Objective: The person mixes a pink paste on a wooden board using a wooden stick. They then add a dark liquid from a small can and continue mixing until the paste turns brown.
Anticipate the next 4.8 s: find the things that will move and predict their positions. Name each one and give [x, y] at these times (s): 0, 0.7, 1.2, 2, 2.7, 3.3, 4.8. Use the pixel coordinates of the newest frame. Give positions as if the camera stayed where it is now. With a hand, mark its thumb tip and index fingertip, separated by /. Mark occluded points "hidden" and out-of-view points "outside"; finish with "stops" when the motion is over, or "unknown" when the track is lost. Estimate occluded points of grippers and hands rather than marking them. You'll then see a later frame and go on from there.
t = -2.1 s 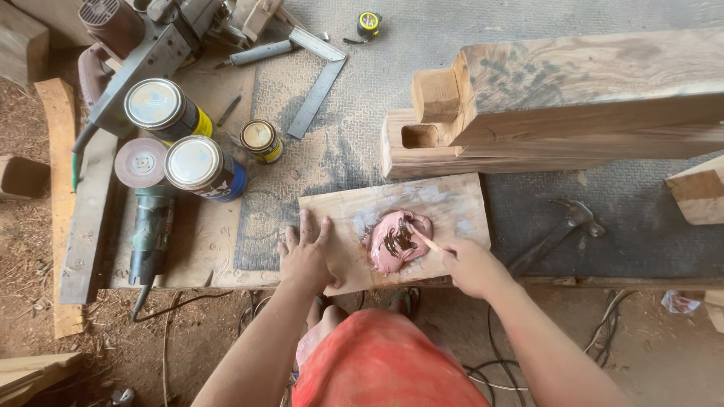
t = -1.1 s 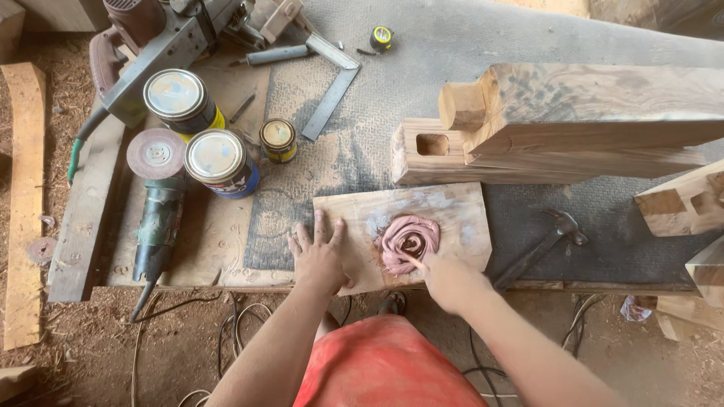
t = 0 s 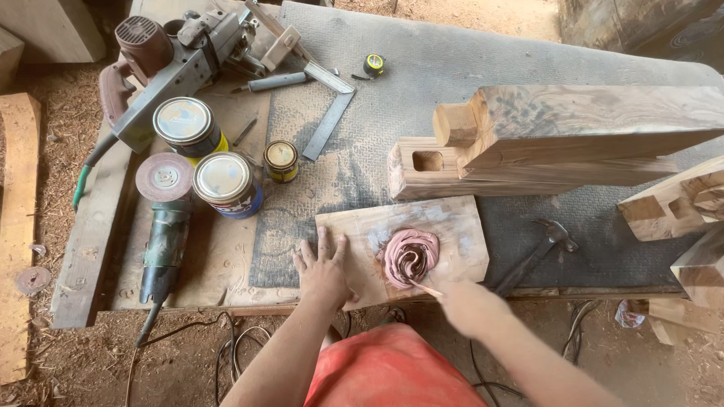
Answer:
wooden mixing stick: [428, 289] [430, 287] [419, 278] [435, 258] [453, 268] [430, 288] [426, 275]
left hand: [352, 304]/[341, 234] [353, 304]/[341, 233] [351, 301]/[341, 232] [347, 274]/[344, 233] [341, 271]/[338, 230] [340, 297]/[343, 232] [336, 297]/[343, 232]
right hand: [443, 298]/[448, 301] [447, 295]/[443, 292] [435, 285]/[435, 284] [453, 276]/[451, 272] [467, 277]/[460, 267] [440, 309]/[435, 299] [437, 288]/[432, 297]

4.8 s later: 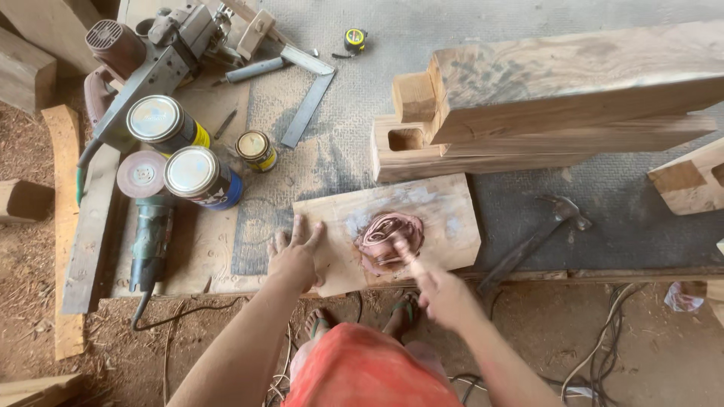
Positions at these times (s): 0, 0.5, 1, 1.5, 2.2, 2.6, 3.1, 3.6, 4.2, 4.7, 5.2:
wooden mixing stick: [411, 260] [395, 272] [423, 262] [420, 232] [389, 273] [392, 266] [403, 276] [453, 262] hidden hidden [417, 264]
flat wooden mixing board: [387, 233] [379, 231] [380, 231] [378, 234] [370, 241] [369, 237] [367, 244] [347, 249] stops
left hand: [316, 284]/[322, 218] [316, 284]/[320, 219] [315, 284]/[320, 220] [316, 287]/[320, 221] [300, 285]/[316, 222] [304, 282]/[314, 221] [301, 268]/[312, 227] [272, 280]/[300, 277] [264, 306]/[286, 310] [257, 315]/[267, 325] [222, 325]/[212, 324]
right hand: [421, 274]/[418, 283] [404, 282]/[407, 293] [431, 276]/[441, 284] [427, 253]/[428, 236] [399, 290]/[399, 282] [397, 280]/[402, 273] [411, 297]/[413, 284] [462, 282]/[470, 270] [411, 250]/[418, 238] [349, 257]/[354, 245] [433, 284]/[433, 268]

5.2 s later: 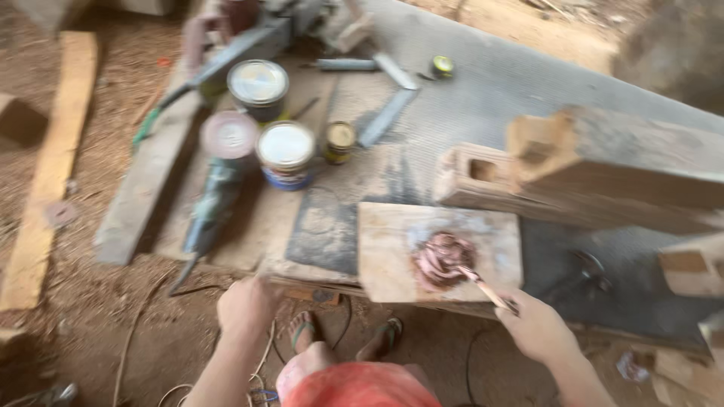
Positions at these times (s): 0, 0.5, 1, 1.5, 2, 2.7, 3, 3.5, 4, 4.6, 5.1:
wooden mixing stick: [485, 288] [484, 285] [488, 281] [489, 299] [495, 281] [513, 277] [484, 287] [515, 287] [460, 308] [474, 282] [480, 272]
flat wooden mixing board: [440, 254] [484, 246] [491, 248] [485, 240] [491, 242] [487, 245] [490, 249] [493, 244] [482, 245] stops
left hand: [283, 291]/[269, 286] [416, 285]/[406, 222] [420, 286]/[413, 223] [417, 281]/[410, 222] [421, 282]/[414, 222] [415, 284]/[409, 224] [416, 286]/[411, 225] [418, 278]/[414, 222] [402, 295]/[410, 228] [398, 291]/[410, 225] [397, 291]/[410, 224]
right hand: [502, 313]/[500, 297] [500, 297]/[489, 284] [499, 296]/[488, 283] [493, 316]/[496, 296] [494, 303]/[494, 290] [520, 289]/[513, 273] [485, 293]/[479, 279] [523, 302]/[520, 287] [461, 321]/[458, 306] [477, 304]/[465, 295] [491, 296]/[483, 292]

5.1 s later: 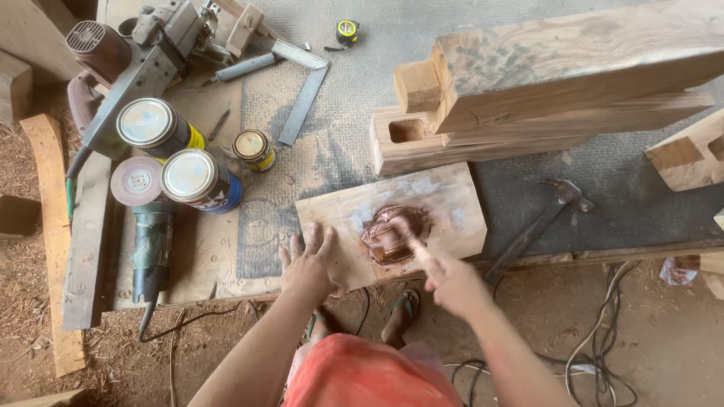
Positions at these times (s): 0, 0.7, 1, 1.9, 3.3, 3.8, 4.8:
wooden mixing stick: [416, 246] [400, 275] [399, 277] [413, 242] [399, 272] [428, 277] [448, 278]
left hand: [339, 296]/[332, 226] [339, 294]/[330, 226] [339, 294]/[330, 227] [332, 290]/[326, 222] [326, 273]/[312, 206] stops
right hand: [432, 268]/[427, 265] [407, 290]/[407, 287] [403, 292]/[408, 287] [423, 268]/[425, 246] [402, 291]/[407, 285] [427, 297]/[433, 294] [449, 296]/[455, 291]

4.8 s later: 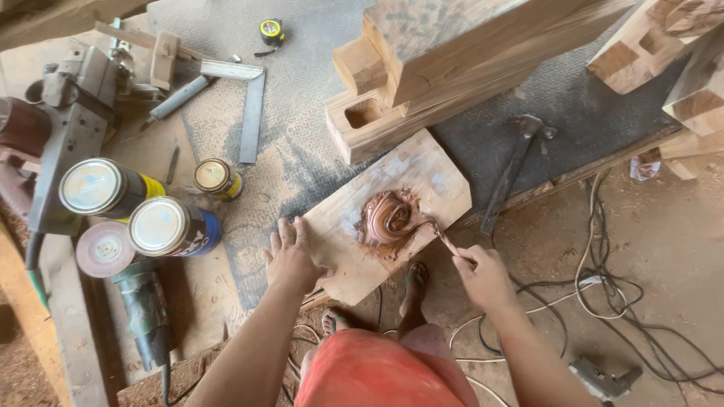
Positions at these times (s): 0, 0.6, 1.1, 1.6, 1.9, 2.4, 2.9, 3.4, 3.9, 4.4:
wooden mixing stick: [448, 243] [427, 230] [399, 218] [411, 223] [441, 221] [423, 213] [410, 222] [401, 233] [400, 241] [404, 250]
right hand: [454, 260]/[458, 254] [433, 243]/[437, 235] [428, 239]/[416, 223] [429, 243]/[426, 225] [456, 233]/[453, 222] [442, 224]/[431, 217] [426, 226]/[415, 220] [409, 234]/[400, 226] [414, 245]/[407, 241] [419, 252]/[412, 249]

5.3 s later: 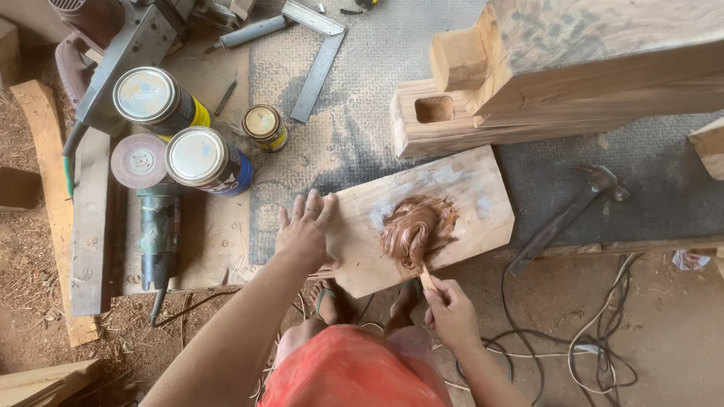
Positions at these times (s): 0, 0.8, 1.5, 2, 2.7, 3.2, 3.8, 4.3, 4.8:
wooden mixing stick: [427, 278] [428, 253] [441, 242] [409, 262] [425, 267] [467, 228] [443, 255] [419, 257] [409, 276]
right hand: [429, 291]/[427, 281] [437, 276]/[424, 280] [448, 254]/[450, 275] [418, 277]/[425, 286] [431, 283]/[436, 295] [468, 244]/[481, 248] [448, 285]/[452, 264] [439, 289]/[432, 268] [411, 299]/[417, 279]

